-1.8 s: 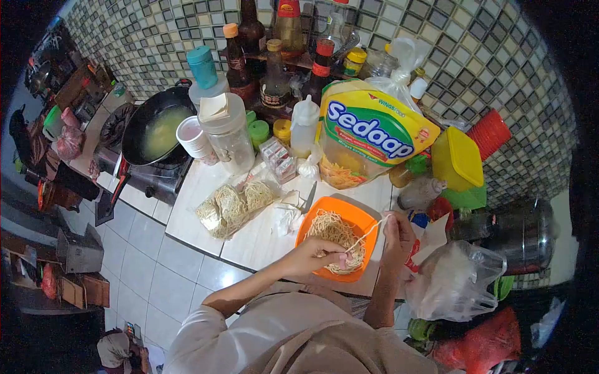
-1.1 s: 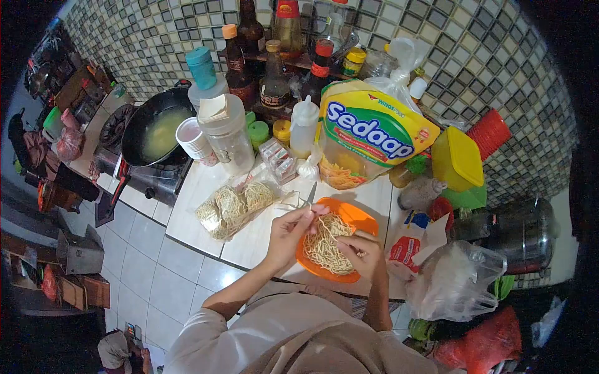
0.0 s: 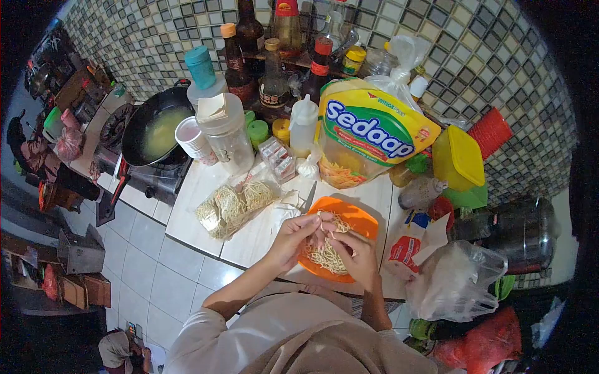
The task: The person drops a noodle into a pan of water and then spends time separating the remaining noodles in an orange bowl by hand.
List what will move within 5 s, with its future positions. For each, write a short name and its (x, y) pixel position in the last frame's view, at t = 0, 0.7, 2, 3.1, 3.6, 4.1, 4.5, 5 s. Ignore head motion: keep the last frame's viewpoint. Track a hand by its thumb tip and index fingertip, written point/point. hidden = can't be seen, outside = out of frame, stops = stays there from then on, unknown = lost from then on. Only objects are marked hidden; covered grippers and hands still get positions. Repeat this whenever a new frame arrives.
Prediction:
pale yellow noodle strand: (324, 225) (334, 238) (330, 234) (328, 231) (325, 226) (337, 230) (341, 234) (350, 234)
left hand: (317, 220)/(331, 218) (326, 241)/(328, 237) (327, 240)/(329, 234) (316, 235)/(324, 236) (309, 227)/(317, 226) (324, 225)/(331, 225) (332, 240)/(342, 244) (332, 246)/(342, 251)
right hand: (334, 243)/(334, 233) (344, 238)/(344, 229) (332, 248)/(338, 242) (342, 231)/(345, 222) (350, 228)/(352, 224) (351, 237)/(350, 227) (358, 224)/(359, 219) (371, 215)/(371, 213)

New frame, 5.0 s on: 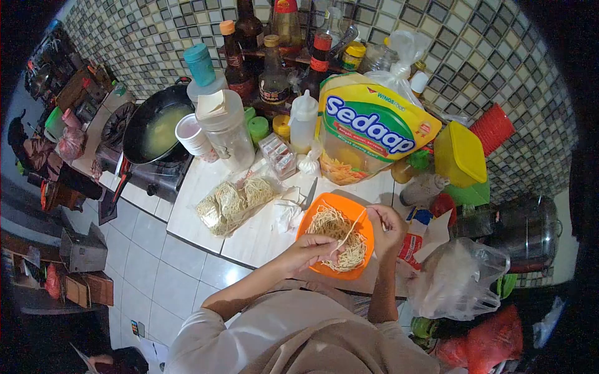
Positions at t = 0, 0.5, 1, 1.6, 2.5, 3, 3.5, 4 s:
pale yellow noodle strand: (350, 230) (353, 232) (353, 236) (351, 234) (338, 232) (338, 241) (336, 230) (331, 224)
left hand: (332, 242)/(342, 247) (332, 250)/(341, 254) (335, 257)/(343, 262) (333, 252)/(334, 266) (336, 241)/(337, 244) (333, 250)/(339, 254) (327, 229)/(332, 235) (322, 219)/(331, 225)
right hand: (372, 211)/(372, 209) (376, 210)/(376, 208) (373, 213)/(375, 210) (370, 209)/(372, 207) (352, 222)/(353, 209) (339, 243)/(333, 230) (352, 229)/(352, 223) (346, 224)/(346, 220)

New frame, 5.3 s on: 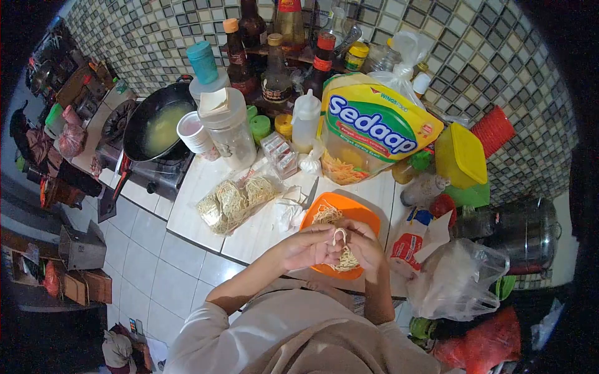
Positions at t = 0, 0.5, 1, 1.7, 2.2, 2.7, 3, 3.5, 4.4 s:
pale yellow noodle strand: (339, 235) (333, 222) (330, 219) (334, 229) (336, 234) (332, 232) (331, 230) (322, 231) (319, 237)
left hand: (332, 227)/(335, 238) (323, 215)/(333, 223) (322, 217)/(333, 220) (326, 222)/(336, 228) (329, 227)/(337, 233) (326, 226)/(329, 235) (323, 225)/(330, 234) (319, 230)/(324, 234) (311, 236)/(317, 244)
right hand: (343, 233)/(335, 227) (349, 229)/(352, 220) (328, 233)/(333, 227) (339, 234)/(344, 230) (342, 237)/(344, 233) (339, 236)/(341, 234) (339, 234)/(343, 231) (330, 232)/(335, 230) (322, 244)/(324, 238)

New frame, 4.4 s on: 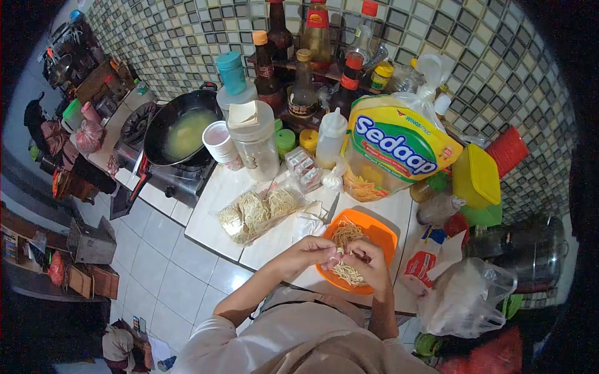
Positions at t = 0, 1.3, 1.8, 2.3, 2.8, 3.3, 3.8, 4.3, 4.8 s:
pale yellow noodle strand: (340, 252) (348, 245) (348, 243) (348, 242) (348, 241) (345, 240) stops
left hand: (333, 251)/(338, 259) (344, 253)/(350, 249) (343, 251)/(348, 245) (344, 251)/(348, 242) (344, 251)/(347, 241) (343, 247)/(346, 238) (341, 245)/(349, 239) (340, 242)/(351, 242) (336, 236)/(348, 234)
right hand: (342, 259)/(344, 253) (354, 251)/(355, 244) (356, 251)/(356, 242) (355, 249)/(356, 237) (353, 251)/(356, 237) (351, 252)/(355, 244) (347, 254)/(351, 248) (346, 255)/(350, 249) (343, 255)/(346, 247)

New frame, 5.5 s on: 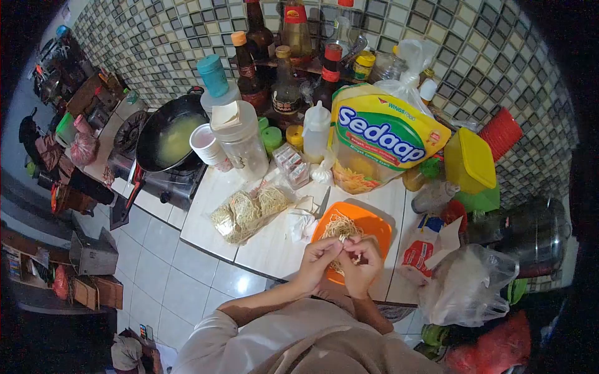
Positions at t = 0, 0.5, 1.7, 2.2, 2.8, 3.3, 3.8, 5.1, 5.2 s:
pale yellow noodle strand: (343, 240) (341, 249) (342, 257) (346, 272) (348, 272) (344, 244) (330, 235) (338, 243) (338, 243)
left hand: (338, 248)/(350, 246) (333, 239)/(350, 242) (335, 247)/(347, 250) (341, 260)/(352, 268) (339, 258)/(343, 270) (327, 238)/(335, 242) (319, 231)/(329, 230) (331, 238)/(341, 242) (333, 241)/(343, 244)
right hand: (337, 249)/(349, 252) (341, 248)/(349, 235) (342, 263)/(349, 247) (358, 272)/(358, 264) (356, 271)/(353, 261) (367, 243)/(369, 241) (380, 233)/(382, 234) (347, 248)/(347, 241) (346, 247)/(346, 242)

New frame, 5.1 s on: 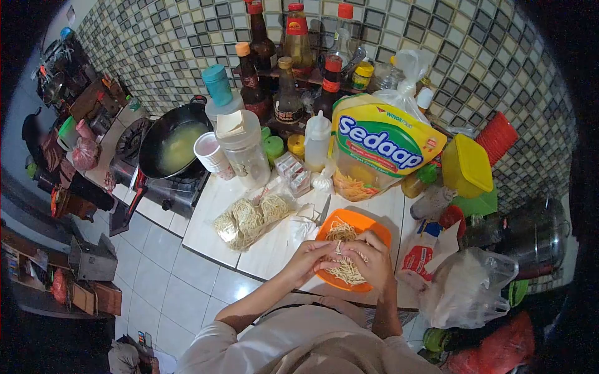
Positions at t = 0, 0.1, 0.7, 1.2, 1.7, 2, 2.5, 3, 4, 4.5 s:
pale yellow noodle strand: (339, 248) (339, 248) (344, 247) (348, 256) (355, 264) (347, 257) (342, 254) (339, 255) (349, 250) hidden
left hand: (333, 243)/(342, 247) (334, 246)/(343, 249) (338, 252)/(348, 249) (340, 260)/(351, 259) (341, 275)/(354, 268) (339, 266)/(347, 259) (341, 258)/(342, 254) (334, 255)/(337, 245) (343, 255)/(350, 249) (342, 271)/(348, 271)
right hand: (348, 253)/(348, 246) (347, 252)/(347, 246) (354, 251)/(356, 246) (356, 257)/(357, 250) (354, 255)/(355, 251) (347, 254)/(352, 249) (346, 256)/(349, 248) (345, 259)/(347, 250) (349, 254)/(353, 246) (340, 272)/(342, 262)

